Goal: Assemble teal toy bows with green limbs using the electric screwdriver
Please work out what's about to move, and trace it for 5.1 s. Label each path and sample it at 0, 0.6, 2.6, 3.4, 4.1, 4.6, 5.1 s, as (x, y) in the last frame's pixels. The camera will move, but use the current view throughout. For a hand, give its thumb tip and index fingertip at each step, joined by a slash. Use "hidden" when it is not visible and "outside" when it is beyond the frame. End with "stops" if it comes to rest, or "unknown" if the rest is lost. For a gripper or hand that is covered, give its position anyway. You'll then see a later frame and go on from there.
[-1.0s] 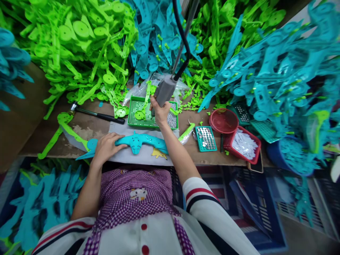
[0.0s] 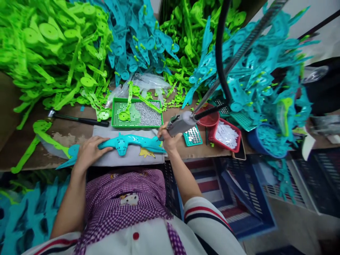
grey electric screwdriver: (181, 124) (138, 89) hidden (125, 83) (95, 86) (92, 89) (89, 86)
left hand: (112, 144)/(110, 139) (112, 145)/(110, 139) (113, 147)/(109, 137) (135, 103)/(128, 88) (122, 110)/(104, 104) (124, 114)/(103, 104) (119, 124)/(103, 109)
right hand: (159, 127)/(161, 128) (125, 94)/(130, 99) unknown

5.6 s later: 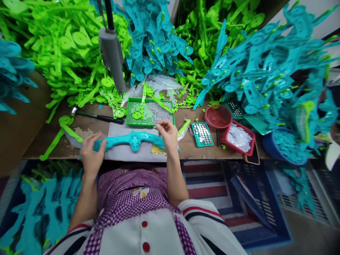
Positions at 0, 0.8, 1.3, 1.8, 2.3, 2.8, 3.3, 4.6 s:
left hand: (103, 139)/(101, 134) (86, 143)/(69, 138) (81, 143)/(64, 141) (80, 144)/(62, 143) (78, 145)/(58, 143) (75, 145)/(55, 143) (75, 145)/(62, 142) (62, 143)/(63, 139)
right hand: (155, 123)/(158, 124) (155, 137)/(154, 138) (155, 136)/(154, 140) (154, 136)/(154, 140) (155, 137)/(156, 140) (155, 138)/(156, 141) (143, 146)/(144, 147) (188, 122)/(190, 125)

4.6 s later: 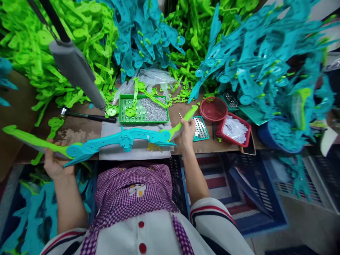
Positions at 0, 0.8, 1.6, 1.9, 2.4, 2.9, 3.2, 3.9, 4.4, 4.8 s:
small black-handled hammer: (88, 116) (88, 116) (88, 116) (89, 117) (77, 121) (96, 138) (182, 140) (184, 156) (186, 161) (155, 154)
left hand: (51, 146)/(54, 142) (63, 147)/(54, 143) (93, 159)/(93, 165) (90, 121)/(95, 112) (77, 122)/(80, 115) unknown
right hand: (182, 117)/(184, 119) (187, 126)/(193, 124) (183, 140)/(180, 148) (155, 153)/(156, 157) (106, 159)/(107, 166) (87, 148)/(84, 149) (174, 146)/(174, 139) (179, 156)/(175, 152) (188, 164)/(183, 162) (151, 156)/(149, 151)

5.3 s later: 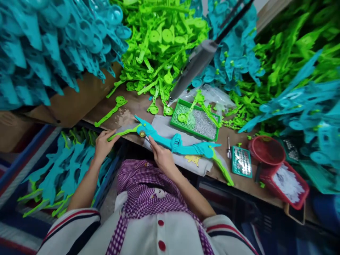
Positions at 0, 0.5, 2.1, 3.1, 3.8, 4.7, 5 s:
teal toy bow with green limbs: (177, 144) (175, 143) (190, 136) (224, 140) (206, 139) (199, 130) (197, 131)
small black-handled hammer: (151, 142) (132, 137) (149, 120) stops
left hand: (119, 134)/(116, 128) (115, 139)/(110, 129) (148, 133)/(143, 116) (157, 134)/(159, 125) (127, 121)/(124, 116) (127, 115)/(119, 111) (127, 115)/(119, 111)
right hand: (152, 147)/(149, 137) (134, 143)/(129, 132) (195, 140)/(192, 134) (248, 153)/(246, 147) (229, 145)/(223, 139) (196, 134)/(193, 133) (194, 132)/(187, 132)

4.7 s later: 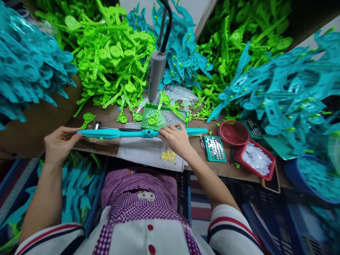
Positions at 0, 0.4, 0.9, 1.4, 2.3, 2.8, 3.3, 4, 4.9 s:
teal toy bow with green limbs: (149, 133) (149, 134) (150, 143) (124, 186) (34, 208) hidden hidden hidden hidden
teal bow half shell: hidden hidden hidden hidden hidden hidden hidden (109, 114) (190, 137)
left hand: (85, 133)/(78, 130) (84, 133)/(78, 131) (137, 142)/(141, 136) (97, 185)/(100, 175) (70, 173)/(68, 172) unknown
right hand: (159, 135)/(159, 134) (158, 134)/(154, 134) (164, 144)/(159, 141) (215, 162)/(219, 159) (133, 164)/(131, 164) (133, 164)/(130, 163) (138, 162)/(136, 161) (124, 129)/(129, 109) (195, 134)/(192, 130)

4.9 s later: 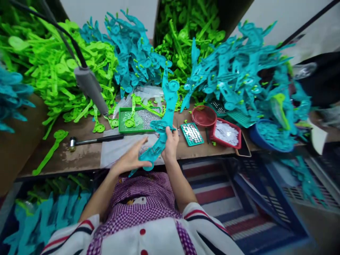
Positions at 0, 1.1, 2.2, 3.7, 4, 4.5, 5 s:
teal bow half shell: (164, 127) (143, 117) (141, 116) (140, 117) (140, 118) (156, 125) (160, 152)
left hand: (152, 158)/(149, 136) (150, 143)/(146, 134) (150, 141)/(145, 130) (149, 141)/(145, 131) (149, 141)/(145, 131) (146, 167)/(146, 152) (148, 172)/(150, 173)
right hand: (165, 124)/(164, 122) (188, 129)/(185, 130) (149, 132)/(146, 131) (148, 136)/(143, 134) (154, 130)/(154, 120) (161, 130)/(158, 124) (162, 148)/(157, 144)

